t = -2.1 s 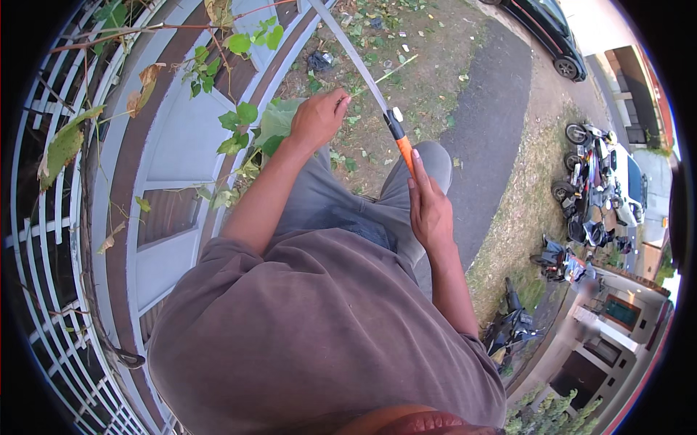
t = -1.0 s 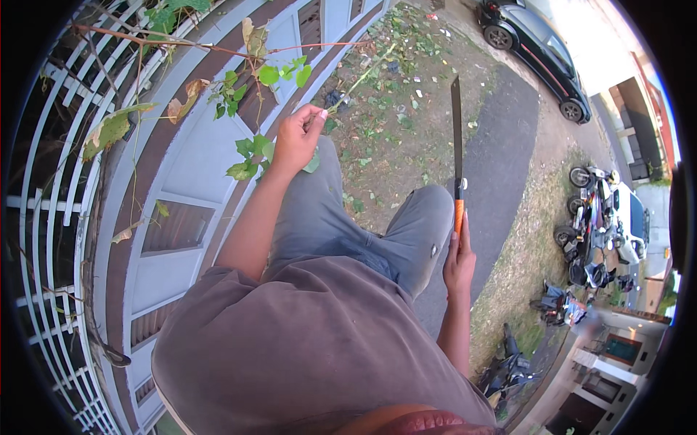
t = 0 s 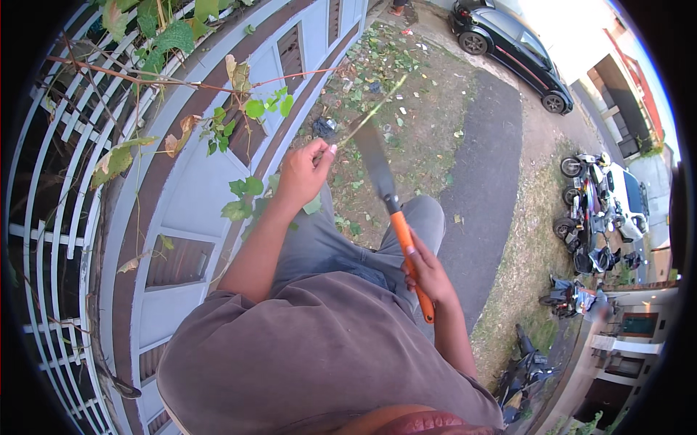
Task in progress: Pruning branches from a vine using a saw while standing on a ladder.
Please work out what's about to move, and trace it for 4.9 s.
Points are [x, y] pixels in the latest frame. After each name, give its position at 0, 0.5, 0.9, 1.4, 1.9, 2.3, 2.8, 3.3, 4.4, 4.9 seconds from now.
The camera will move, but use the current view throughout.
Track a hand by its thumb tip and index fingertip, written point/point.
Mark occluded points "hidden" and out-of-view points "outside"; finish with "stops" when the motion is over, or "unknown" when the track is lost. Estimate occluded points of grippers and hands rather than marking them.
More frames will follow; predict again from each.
orange-handled pruning saw: [392, 203] [510, 172] [386, 197] [389, 185] [370, 180] [359, 183] [376, 177] [377, 184] [399, 159] [378, 210]
leafy green vine cutting: [302, 174] [288, 184] [299, 183] [294, 180] [282, 182] [280, 181] [289, 205] stops
left hand: [333, 150]/[325, 157] [310, 161]/[305, 168] [327, 154]/[331, 168] [310, 153]/[316, 165] [282, 153]/[290, 150] [284, 160]/[279, 150] [324, 189]/[322, 184] [328, 192]/[327, 187] [316, 187]/[316, 179] [318, 187]/[317, 178]
right hand: [412, 248]/[410, 229] [494, 231]/[505, 209] [410, 248]/[413, 218] [408, 237]/[414, 208] [393, 233]/[395, 204] [383, 231]/[383, 205] [387, 214]/[381, 204] [381, 218]/[381, 207] [397, 198]/[407, 178] [383, 227]/[378, 227]

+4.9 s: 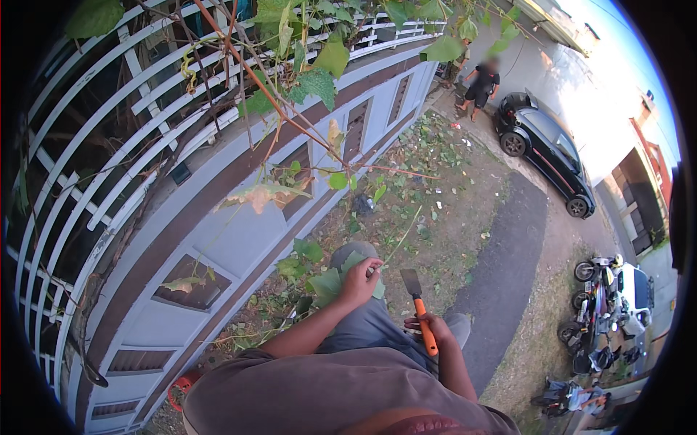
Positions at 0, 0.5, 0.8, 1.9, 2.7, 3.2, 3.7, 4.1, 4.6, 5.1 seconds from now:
leafy green vine cutting: [339, 283] [336, 284] [339, 283] [350, 285] [319, 258] [303, 271] [322, 280] stops
long reddish-brown vine branch: [284, 117] [284, 117] [284, 117] [284, 117] [284, 117] [284, 117] [284, 117] [284, 117] [290, 113] [249, 161]
left hand: [378, 271]/[379, 262] [376, 273]/[377, 266] [376, 276]/[377, 268] [378, 273]/[378, 265] [277, 203]/[281, 200] [273, 244]/[277, 236] [274, 321]/[270, 319] [306, 225]/[294, 207] [311, 161]/[323, 145] [294, 186]/[305, 206]

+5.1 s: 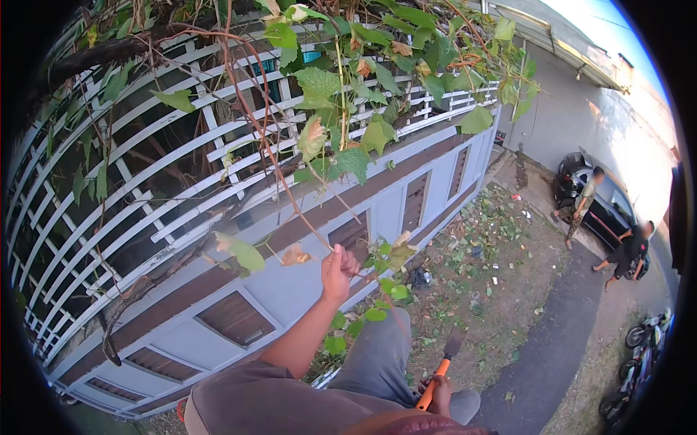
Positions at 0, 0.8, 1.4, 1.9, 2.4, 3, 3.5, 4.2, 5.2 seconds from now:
orange-handled pruning saw: [445, 361] [446, 363] [436, 360] hidden hidden hidden [420, 334] [324, 196] [380, 180]
long reddish-brown vine branch: [305, 221] [279, 252] [271, 257] [276, 255] [260, 244] [247, 240] [258, 272] [303, 216] [360, 186]
left hand: [335, 246]/[342, 265] [305, 313]/[310, 328] [292, 321]/[299, 338] [291, 288]/[298, 300] [269, 304]/[279, 316] [258, 332]/[264, 336] [276, 361]/[281, 370] [354, 359]/[352, 367] [366, 342]/[355, 335]
right hand: [435, 377]/[434, 376] [426, 353]/[424, 351] [430, 365]/[427, 365] [427, 295]/[429, 296] [386, 283]/[393, 281] [399, 346]/[406, 337] [410, 377]/[412, 366] [329, 277]/[331, 281] [382, 236]/[377, 246]

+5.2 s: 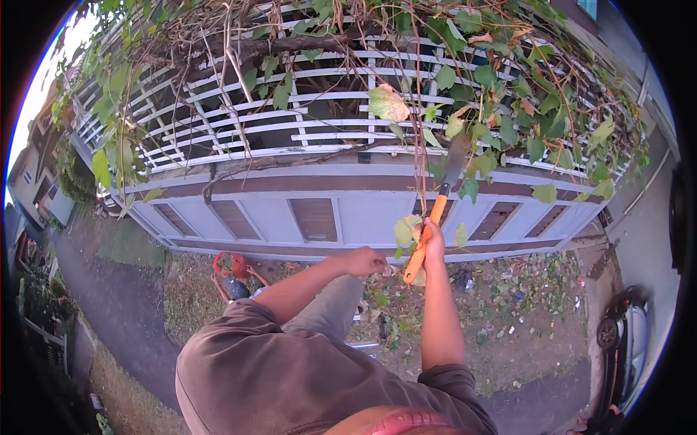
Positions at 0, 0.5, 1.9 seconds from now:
orange-handled pruning saw: [444, 190] [438, 195] [503, 210]
long reddish-brown vine branch: [423, 190] [418, 197] [476, 180]
left hand: [386, 262]/[384, 258] [330, 71]/[309, 56] [304, 75]/[289, 45]
right hand: [428, 218]/[422, 221] [427, 223]/[421, 227] [480, 229]/[477, 231]

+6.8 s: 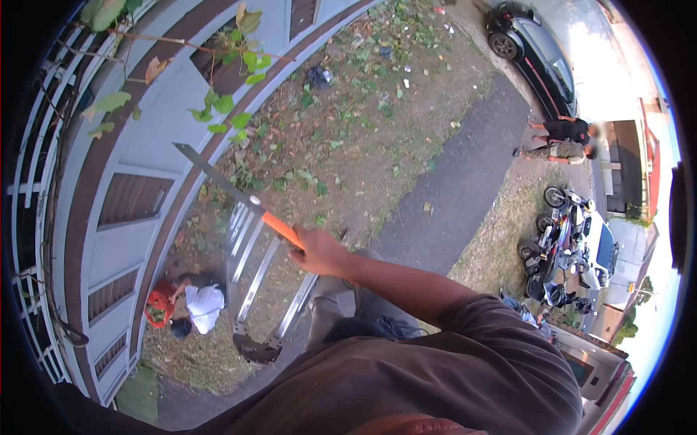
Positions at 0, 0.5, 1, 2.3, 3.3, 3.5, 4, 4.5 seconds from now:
orange-handled pruning saw: [256, 208] [259, 195] [261, 185] [251, 181] [252, 194] stops
right hand: [292, 255]/[298, 235] [293, 242]/[297, 221] [291, 236]/[297, 211] [280, 227]/[288, 208] [284, 237]/[294, 219] [284, 224]/[282, 215] [293, 229]/[292, 224] [301, 228]/[296, 219]

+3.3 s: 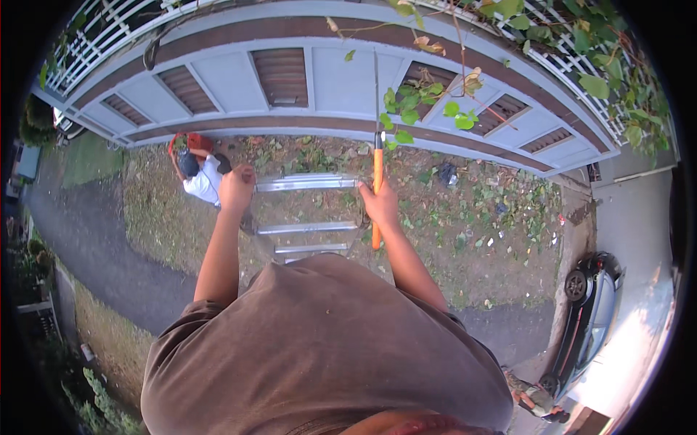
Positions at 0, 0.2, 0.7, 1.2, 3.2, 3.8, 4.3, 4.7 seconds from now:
left hand: [253, 176]/[250, 169] [261, 175]/[258, 170] [260, 174]/[253, 176] [257, 170]/[252, 180] [272, 199]/[266, 198] [261, 259]/[259, 257] [268, 301]/[265, 297] [290, 310]/[288, 306]
right hand: [359, 183]/[373, 185] [374, 174]/[375, 172] [375, 181]/[378, 179] [381, 185]/[383, 179] unknown

